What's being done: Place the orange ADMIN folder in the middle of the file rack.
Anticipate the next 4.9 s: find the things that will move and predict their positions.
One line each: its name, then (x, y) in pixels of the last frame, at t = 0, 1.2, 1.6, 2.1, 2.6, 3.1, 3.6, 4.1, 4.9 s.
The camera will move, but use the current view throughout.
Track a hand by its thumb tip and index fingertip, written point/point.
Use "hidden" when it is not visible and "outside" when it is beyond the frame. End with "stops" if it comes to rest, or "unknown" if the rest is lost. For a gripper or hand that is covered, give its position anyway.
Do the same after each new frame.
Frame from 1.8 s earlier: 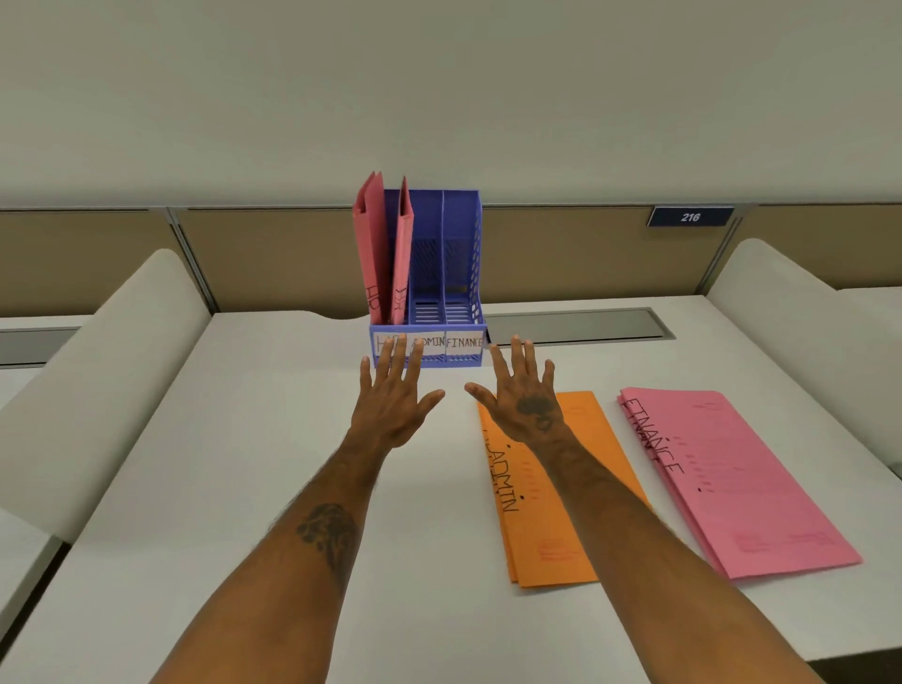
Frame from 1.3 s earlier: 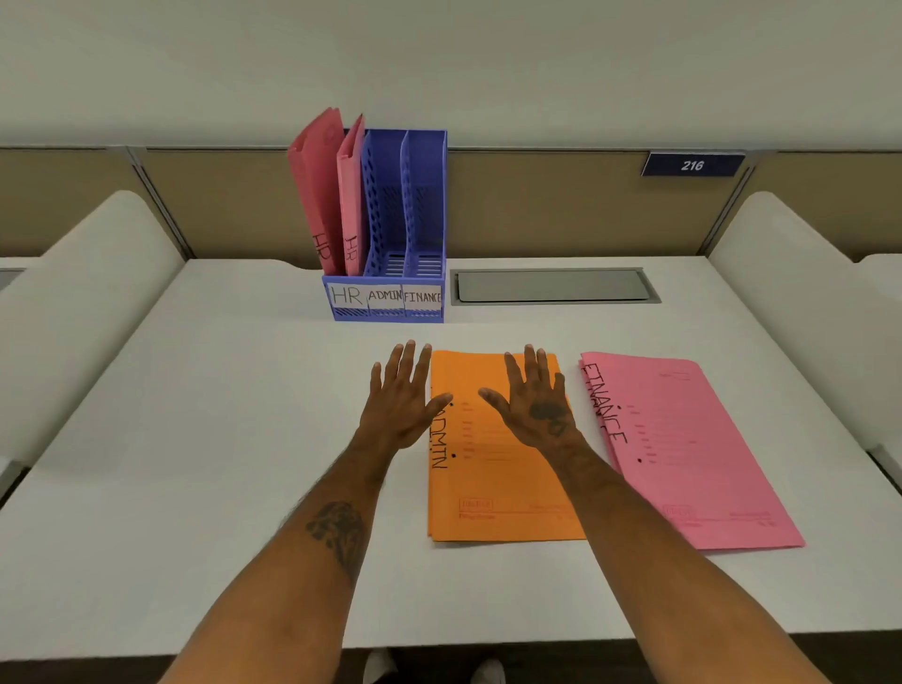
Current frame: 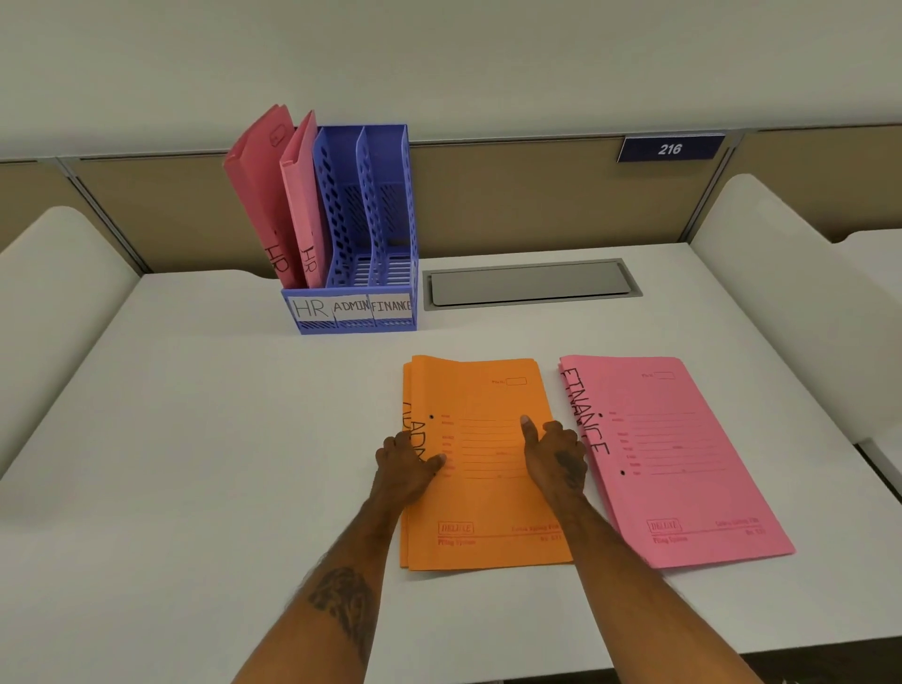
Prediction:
orange ADMIN folder: (486, 458) (399, 298) (343, 266) (306, 201) (306, 157) (310, 174) (331, 190) (338, 215) (352, 207)
left hand: (445, 455)/(414, 435) (379, 326)/(366, 304) (343, 301)/(327, 275) (297, 237)/(265, 165) (288, 219)/(279, 150) (261, 219)/(249, 156) (266, 220)/(250, 158) (265, 219)/(250, 159) (250, 251)/(211, 177)
right hand: (527, 419)/(550, 428) (347, 191)/(389, 212) (328, 155)/(341, 169) (259, 44)/(278, 76) (260, 41)/(276, 59) (263, 83)/(278, 92) (289, 119)/(300, 120) (292, 173)/(311, 153) (271, 233)/(319, 188)

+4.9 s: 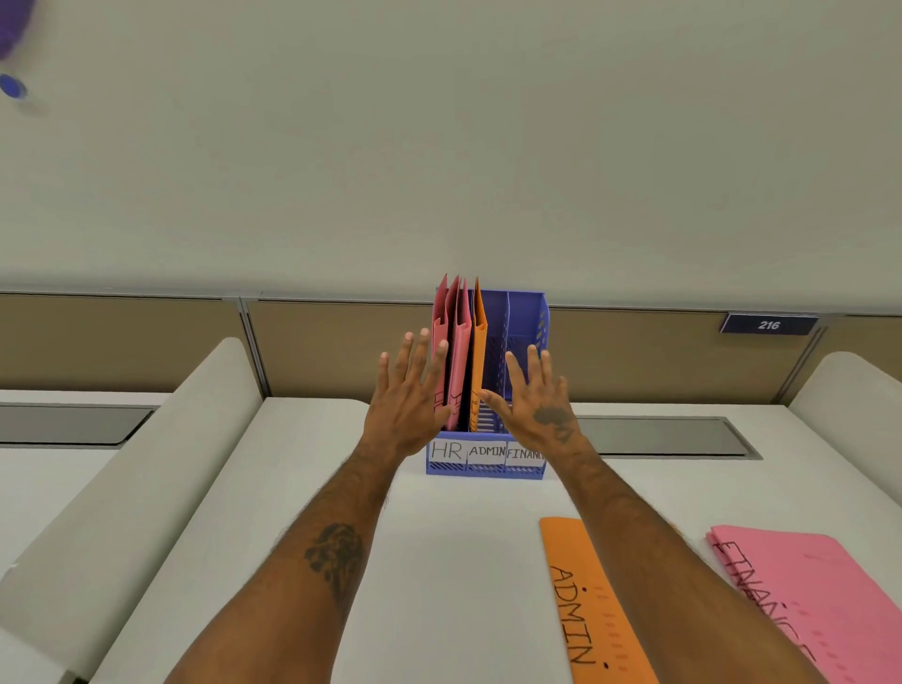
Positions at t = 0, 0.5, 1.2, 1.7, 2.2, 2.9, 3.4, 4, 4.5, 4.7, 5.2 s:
orange ADMIN folder: (599, 613) (599, 613) (599, 613) (599, 613) (599, 613) (602, 627) (598, 596) (574, 494) (550, 462) (565, 457) (587, 405)
left hand: (454, 404)/(437, 341) (501, 454)/(484, 383) (614, 563)/(580, 498) (621, 629)/(577, 563) (606, 629)/(562, 616) (624, 603)/(581, 592) (629, 565)/(590, 548) (616, 500)/(588, 484) (596, 494)/(573, 479) (629, 493)/(588, 454) (549, 376)/(551, 323)
right hand: (486, 393)/(514, 352) (546, 447)/(575, 401) (679, 563)/(682, 513) (682, 613)/(687, 571) (692, 626)/(711, 614) (695, 599)/(709, 600) (682, 574)/(690, 568) (608, 401)/(648, 342) (597, 368)/(616, 334) (610, 355)/(634, 328) (624, 298)/(650, 270)

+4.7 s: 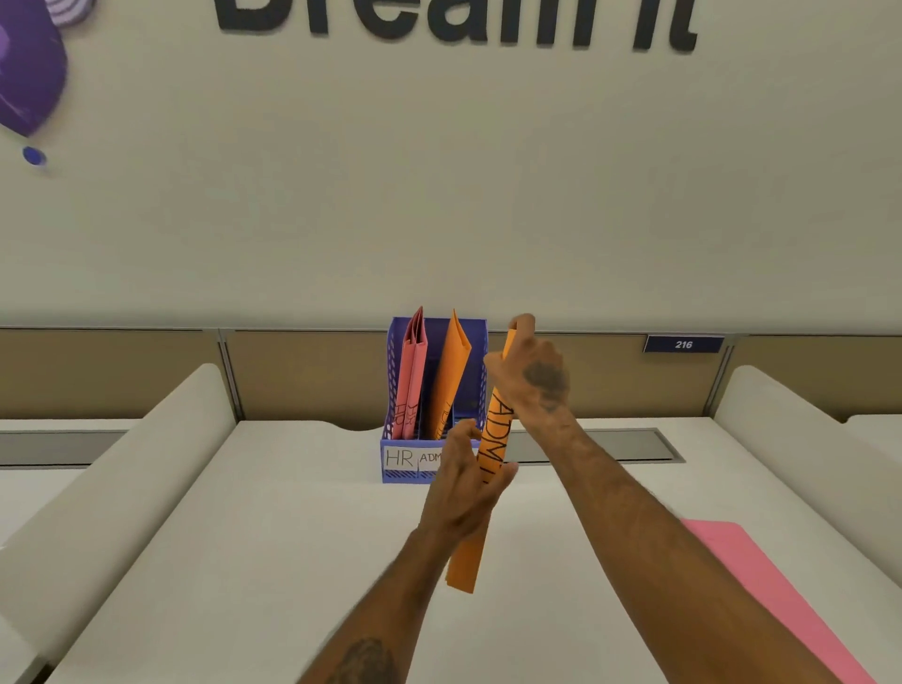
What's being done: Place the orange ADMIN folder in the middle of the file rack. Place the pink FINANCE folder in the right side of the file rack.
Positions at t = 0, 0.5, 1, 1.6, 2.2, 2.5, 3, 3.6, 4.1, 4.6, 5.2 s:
orange ADMIN folder: (489, 451) (511, 399) (489, 377) (438, 350) (431, 349) (433, 365) (433, 377) stops
left hand: (512, 458)/(486, 432) (474, 382)/(475, 339) (462, 383)/(465, 344) (415, 387)/(420, 343) (398, 389)/(414, 344) (397, 390)/(413, 346) (401, 386)/(415, 346) (398, 412)/(388, 361) (396, 450)/(379, 403) (470, 493)/(446, 441) (616, 544)/(579, 486)
right hand: (499, 354)/(515, 332) (514, 312)/(531, 291) (493, 297)/(509, 275) (437, 281)/(451, 260) (419, 298)/(431, 281) (422, 314)/(430, 304) (421, 343)/(436, 331) (432, 372)/(447, 350) (436, 449)/(455, 412) (514, 498)/(527, 458) (668, 551)/(667, 507)

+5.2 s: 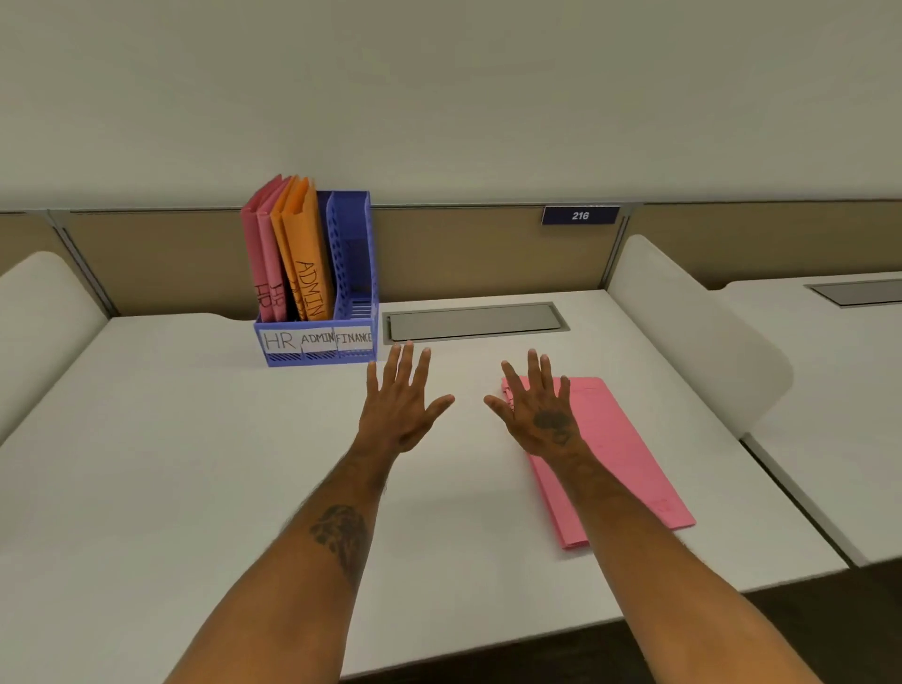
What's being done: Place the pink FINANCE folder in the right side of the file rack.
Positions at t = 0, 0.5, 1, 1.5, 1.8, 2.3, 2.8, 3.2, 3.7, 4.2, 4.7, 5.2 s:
pink FINANCE folder: (606, 454) (606, 454) (606, 454) (606, 454) (574, 464) (573, 450) (495, 405) (397, 378) (347, 335) (351, 298) (325, 225) (318, 206)
left hand: (450, 394)/(424, 347) (506, 409)/(485, 368) (550, 424)/(517, 389) (553, 446)/(514, 424) (558, 445)/(526, 438) (573, 419)/(560, 415) (483, 395)/(470, 380) (364, 376)/(345, 358) (335, 341)/(315, 313) (358, 290)/(335, 274) (301, 250)/(266, 184) (293, 257)/(288, 198)
right hand: (492, 396)/(508, 361) (544, 414)/(565, 386) (579, 426)/(592, 404) (607, 444)/(621, 432) (616, 432)/(630, 435) (630, 410)/(648, 419) (554, 358)/(568, 366) (440, 335)/(458, 340) (276, 187)/(331, 169) (322, 191)/(340, 169) (305, 127)/(321, 98) (300, 163)/(305, 128)

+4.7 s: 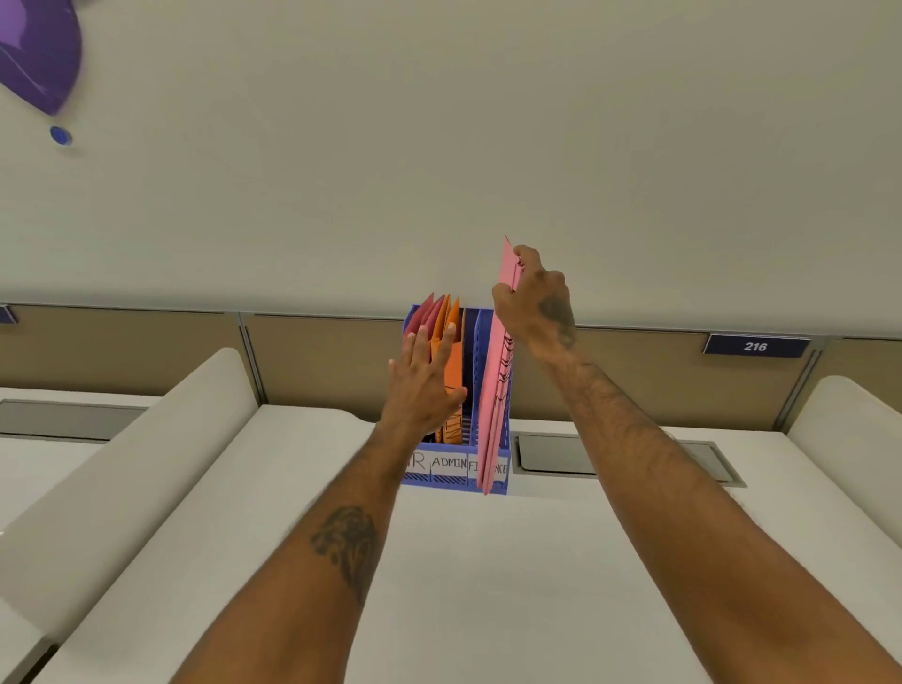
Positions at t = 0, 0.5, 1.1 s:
pink FINANCE folder: (498, 367) (477, 332) (471, 368)
left hand: (468, 389)/(445, 322) (447, 384)/(452, 326) (440, 377)/(444, 329)
right hand: (503, 279)/(520, 249) (478, 301)/(487, 268) (466, 348)/(474, 325)

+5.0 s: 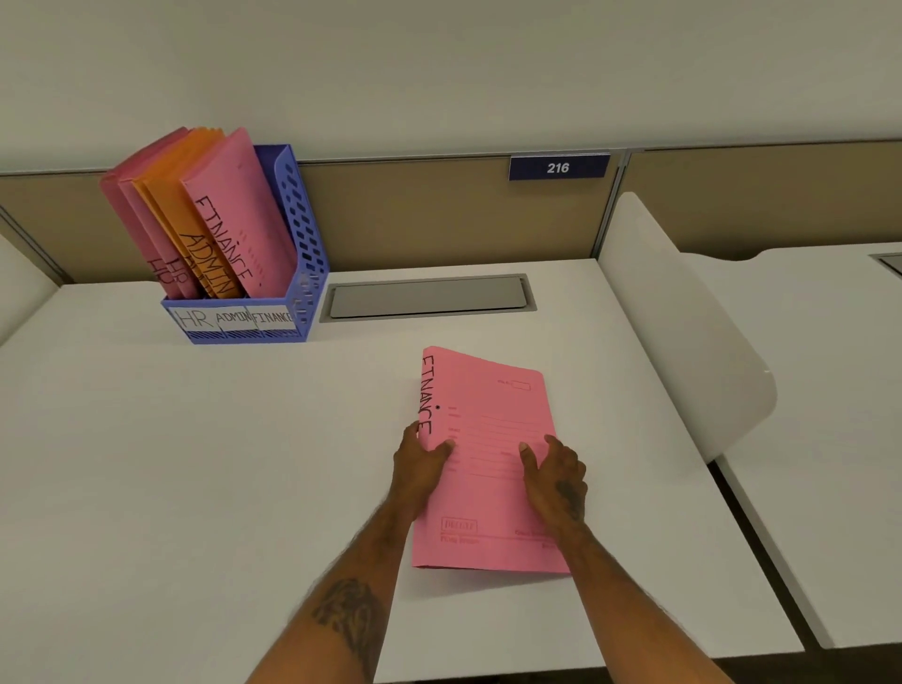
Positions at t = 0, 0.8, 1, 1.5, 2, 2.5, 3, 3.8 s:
pink FINANCE folder: (488, 463) (234, 401) (146, 390) (68, 326) (45, 178) (89, 129) (134, 162) (172, 200)
left hand: (451, 440)/(430, 426) (235, 388)/(219, 377) (182, 392)/(167, 372) (157, 347)/(130, 300) (101, 203)/(94, 159) (198, 215)/(177, 155) (195, 232)/(186, 173) (188, 228)/(175, 170)
right hand: (525, 447)/(549, 439) (223, 311)/(279, 285) (68, 244)/(171, 207) (67, 146)/(113, 134) (40, 22)/outside (111, 48)/(128, 18) (153, 114)/(183, 99) (173, 171)/(222, 153)

